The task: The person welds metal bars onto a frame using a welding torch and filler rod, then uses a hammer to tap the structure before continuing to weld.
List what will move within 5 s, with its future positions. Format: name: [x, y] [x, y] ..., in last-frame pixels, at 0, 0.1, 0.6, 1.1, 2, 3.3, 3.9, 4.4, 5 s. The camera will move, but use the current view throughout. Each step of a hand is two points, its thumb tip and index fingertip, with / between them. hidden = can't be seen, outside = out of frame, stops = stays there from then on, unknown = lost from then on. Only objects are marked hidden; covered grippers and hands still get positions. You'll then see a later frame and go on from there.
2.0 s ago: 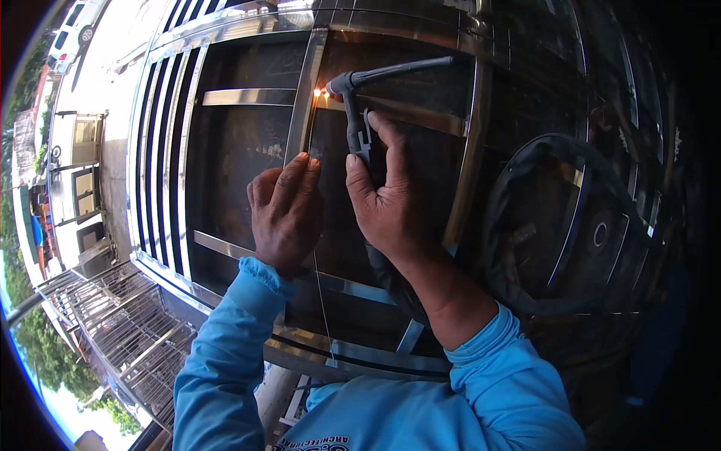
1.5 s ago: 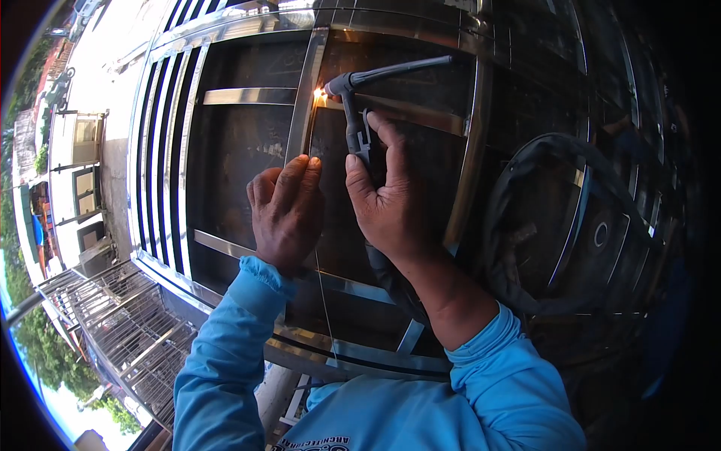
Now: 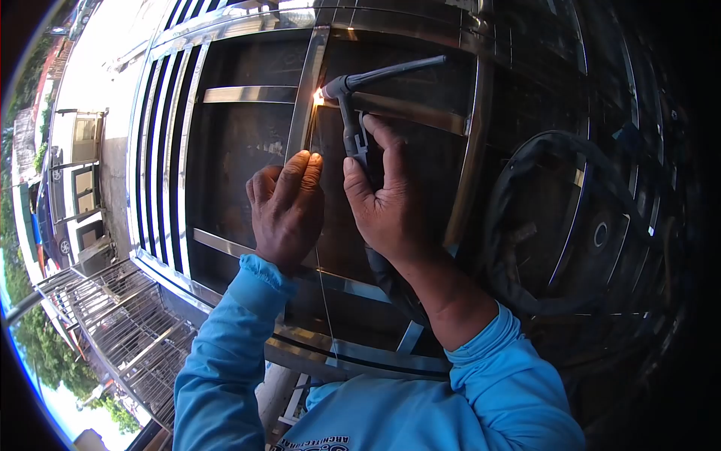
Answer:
TIG welding torch with black sleeved hose: [353, 134] [357, 132] [357, 134] [356, 135] [352, 137] [354, 139] [352, 142] [410, 200] [440, 415]
thin metal filler rod: [315, 222] [315, 222] [315, 222] [316, 223] [314, 224] [315, 224] [316, 223] [322, 238] [297, 382]
left hand: [306, 185]/[318, 160] [308, 186]/[317, 159] [307, 184]/[317, 159] [307, 182]/[317, 158] [311, 182]/[310, 172] [313, 180]/[313, 170] [311, 177]/[310, 169] [321, 187]/[319, 176] [307, 356]/[299, 354]
right hand: [350, 163]/[367, 116] [353, 161]/[370, 116] [352, 163]/[370, 118] [350, 164]/[368, 120] [347, 168]/[363, 123] [350, 169]/[367, 123] [346, 174]/[362, 129] [408, 226]/[440, 176] [432, 430]/[464, 402]

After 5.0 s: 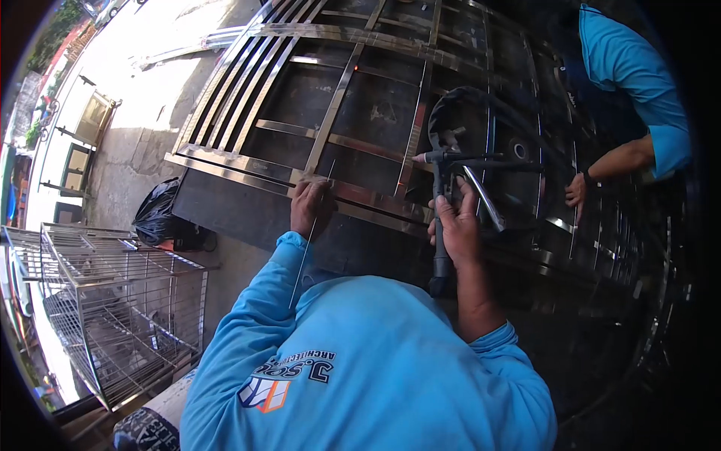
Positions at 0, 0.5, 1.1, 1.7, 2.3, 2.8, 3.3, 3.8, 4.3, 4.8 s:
TIG welding torch with black sleeved hose: [440, 188] [385, 227] [373, 216] [366, 172] [351, 156] [346, 150] [346, 150] [345, 150] [344, 151] [359, 162]
thin metal filler rod: [311, 235] [294, 248] [279, 247] [302, 212] [312, 202] [314, 196] [315, 196] [315, 196] [314, 196] [303, 205]
left hand: [330, 195]/[328, 183] [309, 227]/[308, 206] [288, 222]/[282, 207] [315, 194]/[320, 177] [320, 184]/[327, 163] [320, 182]/[328, 163] [320, 182]/[328, 163] [320, 182]/[328, 163] [322, 185]/[327, 163] [321, 183]/[322, 165]
right hand: [440, 198]/[452, 180] [377, 243]/[400, 217] [368, 235]/[386, 207] [361, 187]/[376, 169] [345, 169]/[363, 151] [340, 160]/[356, 143] [340, 160]/[355, 143] [339, 161]/[352, 145] [338, 162]/[353, 145] [350, 174]/[371, 160]

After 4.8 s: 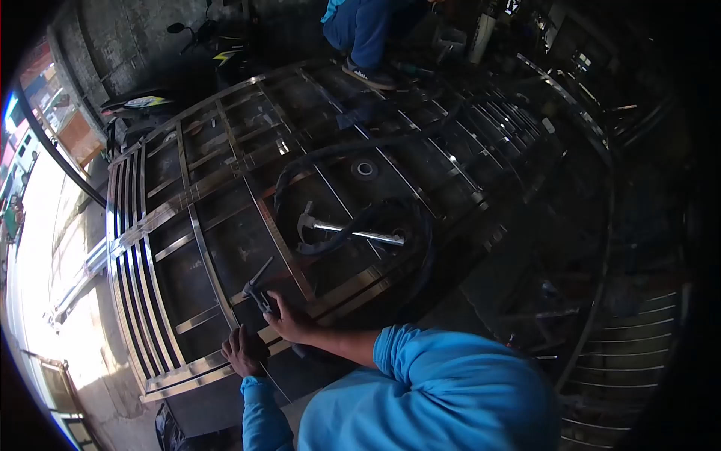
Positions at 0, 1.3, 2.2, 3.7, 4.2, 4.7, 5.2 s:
TIG welding torch with black sleeved hose: [264, 302] [458, 244] [532, 251] [510, 235] [564, 246] [524, 253] [490, 258]
thin metal filler rod: [259, 363] [360, 278] [466, 291] [465, 264] [382, 229] [352, 267] [391, 419]
claw hammer with shiny steel handle: [347, 231] [347, 231] [347, 231] [347, 231] [335, 228] [325, 248] [347, 401]
left hand: [255, 339]/[243, 326] [351, 253]/[338, 232] [485, 267]/[488, 247] [480, 227]/[472, 213] [372, 227]/[352, 223] [346, 262]/[329, 250] [386, 406]/[357, 399]
right hand: [266, 316]/[270, 292] [456, 256]/[453, 253] [517, 256]/[514, 245] [513, 243]/[499, 237] [562, 251]/[558, 248] [524, 260]/[517, 254] [498, 271]/[490, 265]

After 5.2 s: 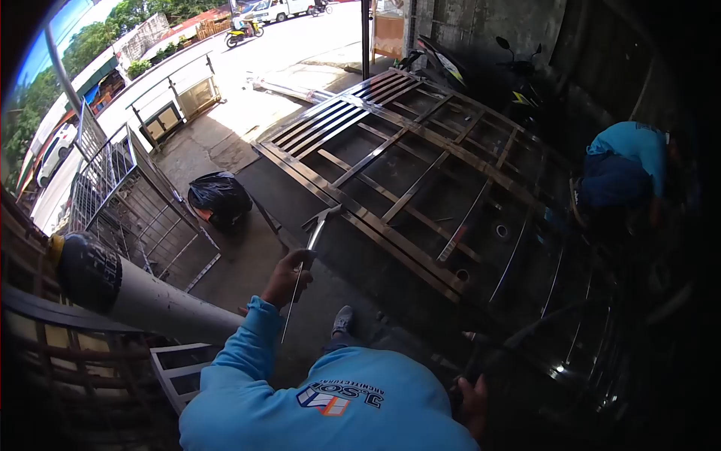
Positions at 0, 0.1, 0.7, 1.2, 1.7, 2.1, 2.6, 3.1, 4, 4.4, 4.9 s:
TIG welding torch with black sleeved hose: [473, 366] [469, 357] [464, 309] [473, 290] [469, 293] [459, 288] [574, 231] [617, 231] [620, 206] [496, 130] [407, 162]
thin metal filler rod: [295, 288] [286, 303] [289, 389] [280, 383] [270, 376] [305, 368] [249, 268] [259, 207] [254, 195] [288, 193] [318, 202]
claw hammer with shiny steel handle: [313, 240] [285, 261] [288, 376] [273, 372] [260, 362] [263, 366] hidden hidden hidden hidden hidden
left hand: [310, 278]/[314, 255] [291, 296]/[292, 278] [295, 383]/[294, 381] [284, 394]/[283, 387] [270, 367]/[268, 367] [305, 365]/[302, 361] [251, 261]/[252, 254] [251, 206]/[250, 205] [272, 186]/[275, 183] [305, 183]/[308, 174] [330, 199]/[338, 188]
right hand: [461, 381]/[466, 372] [460, 373]/[463, 365] [459, 325]/[462, 313] [466, 305]/[468, 296] [466, 306]/[465, 304] [457, 302]/[457, 297] [564, 246]/[581, 239] [640, 214]/[634, 206] unknown

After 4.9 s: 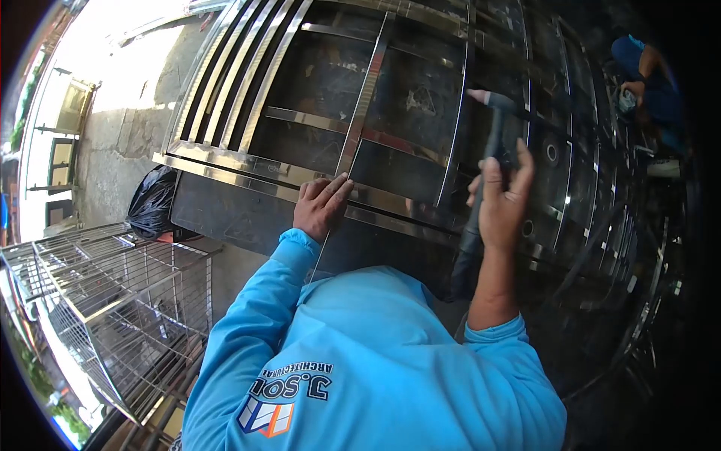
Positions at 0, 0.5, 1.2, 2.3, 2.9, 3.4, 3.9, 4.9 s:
TIG welding torch with black sleeved hose: [493, 147] [403, 161] [397, 155] [389, 151] stops
thin metal filler rod: [332, 220] [339, 206] [345, 215] [348, 209] stops
right hand: [488, 160]/[514, 141] [398, 176]/[417, 156] [390, 169]/[411, 149] [384, 165]/[401, 145] stops

